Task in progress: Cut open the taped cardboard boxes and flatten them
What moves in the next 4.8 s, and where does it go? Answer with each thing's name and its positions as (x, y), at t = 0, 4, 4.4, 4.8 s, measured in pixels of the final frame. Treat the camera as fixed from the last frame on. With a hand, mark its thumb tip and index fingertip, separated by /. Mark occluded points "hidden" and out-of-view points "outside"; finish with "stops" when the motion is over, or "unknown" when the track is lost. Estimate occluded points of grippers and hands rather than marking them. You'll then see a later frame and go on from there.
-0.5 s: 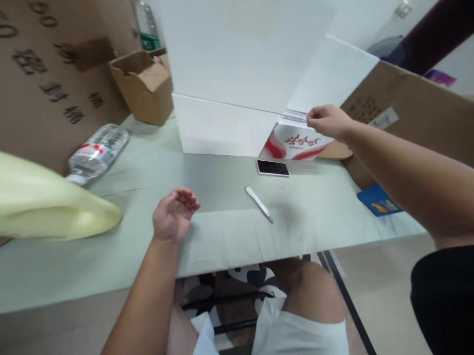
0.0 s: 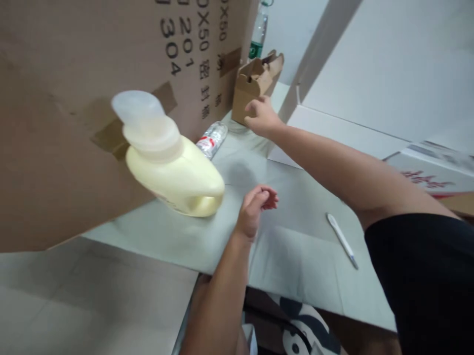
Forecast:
small brown cardboard box: (250, 92) (238, 164) (251, 167) (273, 185)
left hand: (271, 193)/(273, 197) (258, 198)/(254, 173) (261, 196)/(247, 182) (303, 212)/(289, 194)

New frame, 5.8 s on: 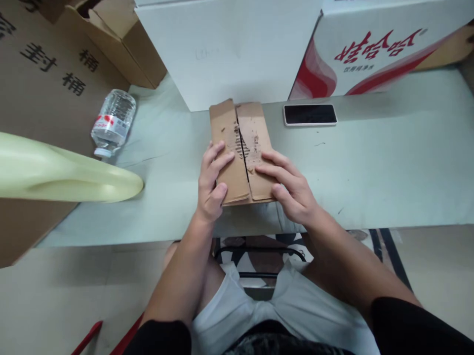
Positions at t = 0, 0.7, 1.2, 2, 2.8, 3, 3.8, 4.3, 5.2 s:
small brown cardboard box: (241, 153) (233, 152) (230, 150) (234, 145) (226, 161) (224, 162) (234, 161) (224, 162) (225, 163)
white utility knife: (276, 165) (276, 165) (276, 165) (276, 165) (276, 165) (276, 165) (365, 157) (318, 214) (316, 232)
left hand: (225, 188)/(235, 157) (215, 188)/(223, 164) (223, 187)/(226, 159) (156, 161)/(206, 159) (229, 204)/(231, 174) (226, 199)/(231, 176) (236, 204)/(242, 191) (236, 206)/(235, 172) (237, 205)/(238, 176)
right hand: (266, 192)/(251, 171) (266, 188)/(256, 147) (250, 187)/(243, 151) (272, 187)/(258, 143) (253, 200)/(246, 197) (267, 200)/(262, 205) (314, 146)/(323, 147) (262, 204)/(254, 196) (257, 201)/(261, 203)

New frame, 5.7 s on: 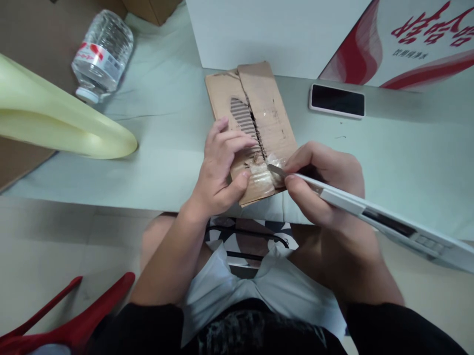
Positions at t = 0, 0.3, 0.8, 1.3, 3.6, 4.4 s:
small brown cardboard box: (250, 130) (250, 130) (250, 131) (250, 131) (251, 186) (255, 185)
white utility knife: (378, 217) (375, 219) (375, 218) (381, 208) hidden hidden
right hand: (285, 182)/(290, 185) (286, 183)/(289, 186) (283, 181)/(286, 185) (286, 182)/(291, 187) (312, 163)/(306, 128) (313, 153)/(336, 111)

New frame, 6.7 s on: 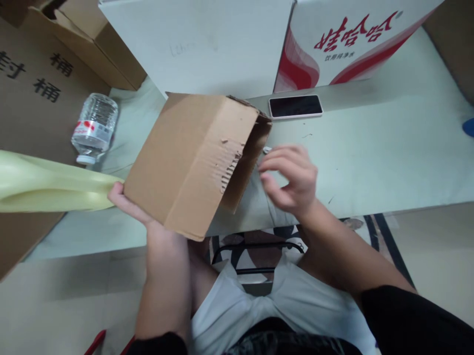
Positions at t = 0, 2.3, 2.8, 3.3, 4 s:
small brown cardboard box: (199, 163) (196, 201) (213, 190) (251, 100) (309, 74)
right hand: (256, 176)/(255, 174) (267, 149)/(267, 138) (296, 192)/(273, 174) (337, 143)/(307, 132) (372, 133)/(343, 114)

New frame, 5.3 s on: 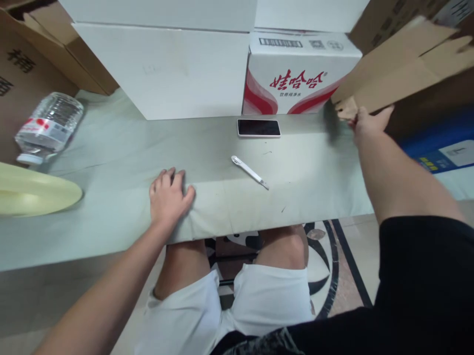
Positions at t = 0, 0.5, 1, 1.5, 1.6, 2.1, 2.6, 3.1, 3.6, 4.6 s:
small brown cardboard box: (400, 67) (353, 99) stops
small brown cardboard box: (67, 49) (67, 49) (67, 49) (67, 49) (67, 49) (68, 47) (55, 80) (118, 174) (139, 204) (159, 214)
left hand: (188, 186)/(182, 173) (189, 186)/(183, 173) (189, 189)/(186, 176) (129, 121)/(125, 112) (104, 98)/(91, 84) (76, 67)/(26, 39) (18, 66)/(46, 75) (146, 233)/(148, 232) (100, 210)/(107, 182) (117, 193)/(117, 155)
right hand: (355, 110)/(361, 99) (288, 151)/(289, 143) (199, 185)/(193, 172) (192, 182)/(191, 170) stops

